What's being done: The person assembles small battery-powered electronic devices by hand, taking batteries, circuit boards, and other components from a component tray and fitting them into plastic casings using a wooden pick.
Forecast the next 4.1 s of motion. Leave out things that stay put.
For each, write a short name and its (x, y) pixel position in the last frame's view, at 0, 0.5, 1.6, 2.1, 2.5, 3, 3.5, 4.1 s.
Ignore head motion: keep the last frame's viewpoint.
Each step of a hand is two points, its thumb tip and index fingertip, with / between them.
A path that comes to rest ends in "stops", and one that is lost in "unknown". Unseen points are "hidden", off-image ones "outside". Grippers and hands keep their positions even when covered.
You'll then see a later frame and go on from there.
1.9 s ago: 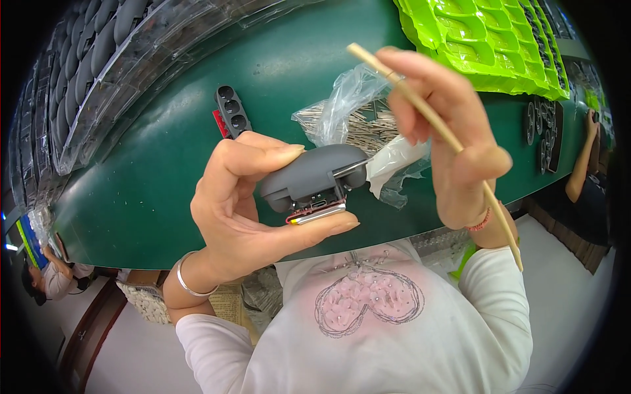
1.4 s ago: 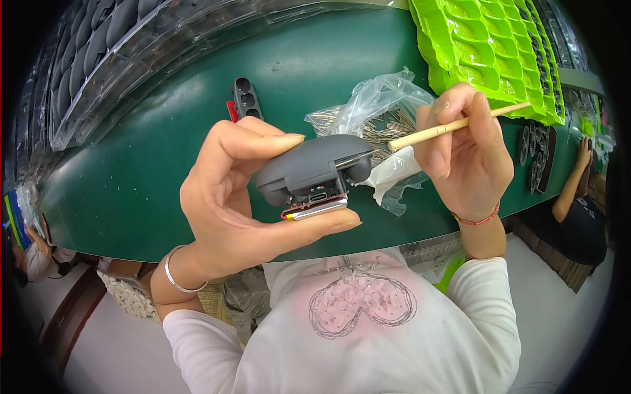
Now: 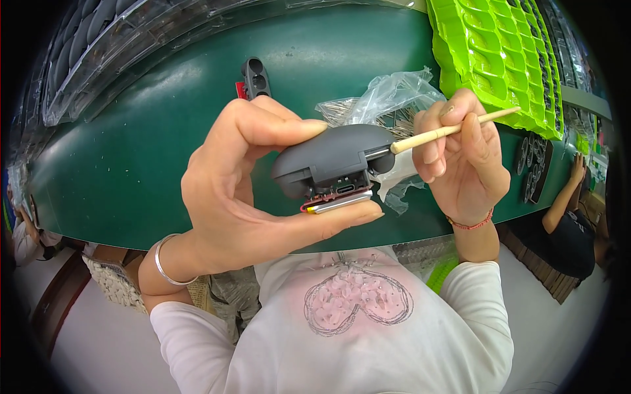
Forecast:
wooden pick: (456, 128) (450, 122) (445, 124) (449, 127) (445, 142) (486, 141) (423, 190) (434, 178)
gray earbud case assembly with lid: (333, 164) (332, 165) (330, 164) (333, 165) (336, 173) (345, 176) (365, 165) (374, 147)
left hand: (355, 214)/(316, 133) (350, 212)/(310, 131) (349, 209)/(309, 128) (348, 207)/(314, 132) (341, 216)/(322, 141) (352, 239)/(336, 150) (357, 191)/(361, 137) (346, 184)/(345, 124)
right hand: (485, 120)/(450, 120) (478, 110)/(446, 115) (472, 112)/(443, 111) (475, 121)/(445, 117) (462, 143)/(438, 134) (492, 130)/(440, 120) (358, 213)/(362, 171) (371, 186)/(380, 153)

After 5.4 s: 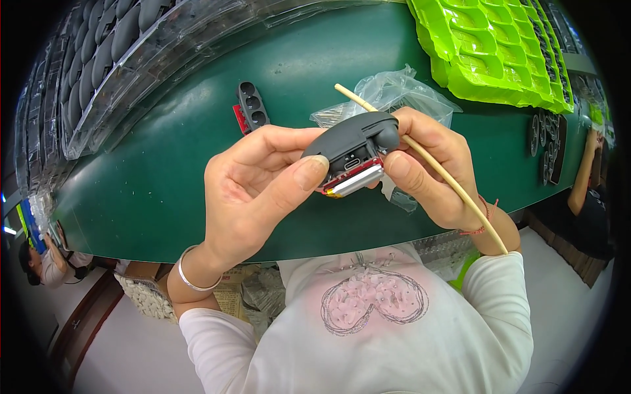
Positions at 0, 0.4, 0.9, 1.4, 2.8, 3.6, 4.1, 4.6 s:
wooden pick: (431, 162) (431, 164) (430, 163) (428, 166) (484, 132) (456, 146) (441, 150) (434, 153)
gray earbud case assembly with lid: (350, 152) (352, 159) (352, 161) (351, 161) outside hidden hidden hidden
earbud case insert with red circuit board and battery: (250, 107) (250, 107) (250, 107) (250, 107) (250, 107) (250, 107) (358, 151) (358, 171)
left hand: (313, 168)/(327, 133) (310, 165)/(328, 144) (305, 157)/(329, 151) (302, 147)/(331, 152) outside (261, 102)/(221, 63) (331, 156)/(363, 101) (347, 191)/(341, 134)
right hand: (381, 161)/(374, 153) (380, 169)/(374, 155) (380, 172)/(372, 157) (377, 173)/(372, 160) (442, 119)/(446, 64) (421, 142)/(417, 106) (387, 169)/(396, 112) (383, 183)/(389, 146)

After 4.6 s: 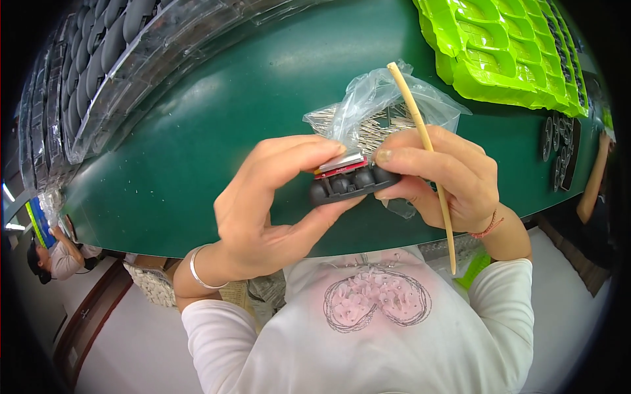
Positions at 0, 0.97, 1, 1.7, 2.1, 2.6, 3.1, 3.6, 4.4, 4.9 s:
wooden pick: (434, 163) (443, 158) (444, 159) (442, 158) (438, 163) (447, 157) (448, 158) (445, 158) (450, 158) (451, 159)
left hand: (341, 199)/(329, 143) (329, 188)/(330, 176) (328, 187)/(329, 176) (336, 196)/(328, 195) (347, 199)/(335, 187) (353, 210)/(332, 166) (351, 213)/(336, 176) (351, 212)/(333, 170) (352, 217)/(335, 169) (353, 211)/(335, 176)
right hand: (378, 192)/(384, 155) (388, 185)/(394, 165) (388, 185)/(394, 166) (381, 195)/(385, 157) (382, 197)/(386, 150) (389, 191)/(400, 163) (387, 192)/(401, 163) (387, 192)/(400, 157) (390, 197)/(404, 170) (394, 189)/(405, 175)

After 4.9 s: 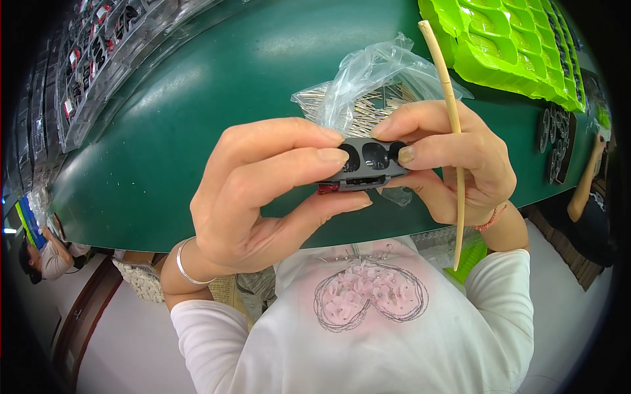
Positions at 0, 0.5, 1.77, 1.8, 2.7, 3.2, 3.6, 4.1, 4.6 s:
wooden pick: (456, 140) (456, 141) (446, 196) (445, 195) (446, 209) (447, 202) (446, 199) (442, 197) (446, 178)
earbud case insert with red circuit board and battery: (357, 163) (356, 160) (322, 141) (322, 141) (320, 146) (321, 150) (318, 141) stops
left hand: (347, 197)/(328, 155) (342, 195)/(329, 151) (328, 184)/(287, 135) (328, 183)/(287, 134) (332, 187)/(284, 147) (330, 192)/(290, 152) (329, 184)/(286, 143) (328, 185)/(284, 143) (327, 182)/(281, 140)
right hand: (393, 172)/(407, 155) (390, 173)/(407, 154) (513, 267)/(397, 197) (511, 267)/(396, 196) (495, 299)/(405, 215) (501, 282)/(408, 203) (499, 275)/(402, 197) (499, 279)/(395, 194) (500, 258)/(398, 181)

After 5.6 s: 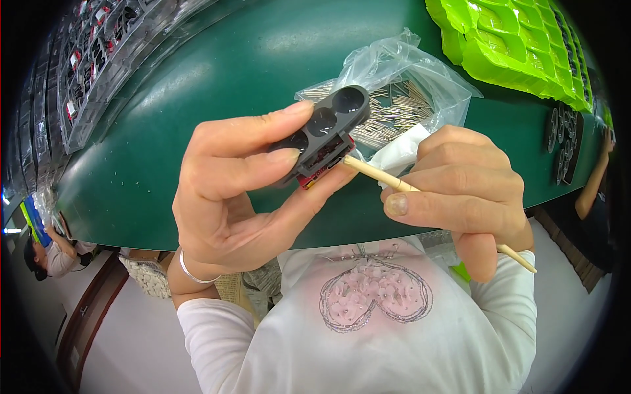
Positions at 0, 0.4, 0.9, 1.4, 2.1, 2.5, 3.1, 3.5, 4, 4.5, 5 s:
wooden pick: (444, 207) (442, 209) (440, 209) (438, 209) (464, 187) (460, 188) (452, 202) (471, 136) (440, 155) (436, 157) (437, 159)
earbud case insert with red circuit board and battery: (320, 137) (323, 139) (323, 136) (323, 138) (318, 129) (323, 136) (328, 140) (346, 143) (361, 167) stops
left hand: (327, 174)/(283, 154) (333, 180)/(288, 153) (325, 167)/(283, 161) (323, 171)/(290, 148) (326, 169)/(285, 99) (337, 186)/(293, 107) (341, 190)/(301, 114) (341, 170)/(318, 103) (303, 126)/(346, 152) (306, 123)/(340, 156) (304, 136)/(334, 145)

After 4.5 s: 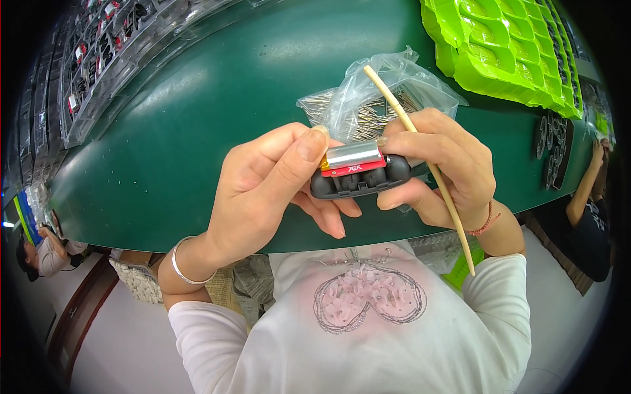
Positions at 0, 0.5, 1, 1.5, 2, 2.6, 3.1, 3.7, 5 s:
wooden pick: (429, 161) (429, 163) (449, 152) (449, 155) (431, 170) (541, 92) outside hidden (440, 124)
earbud case insert with red circuit board and battery: (358, 171) (355, 171) (366, 165) (361, 162) (291, 117) (258, 88) (218, 96) (206, 70) (319, 144)
left hand: (310, 127)/(339, 160) (308, 138)/(334, 149) (349, 193)/(343, 140) (345, 206)/(335, 140) (273, 111)/(289, 71) (232, 82)/(268, 45) (173, 101)/(253, 47) (147, 84)/(245, 39) (273, 140)/(340, 116)
right hand: (373, 206)/(388, 144) (375, 194)/(388, 150) (404, 158)/(402, 150) (389, 175)/(403, 144) (388, 213)/(387, 154) (493, 57)/(498, 34) unknown

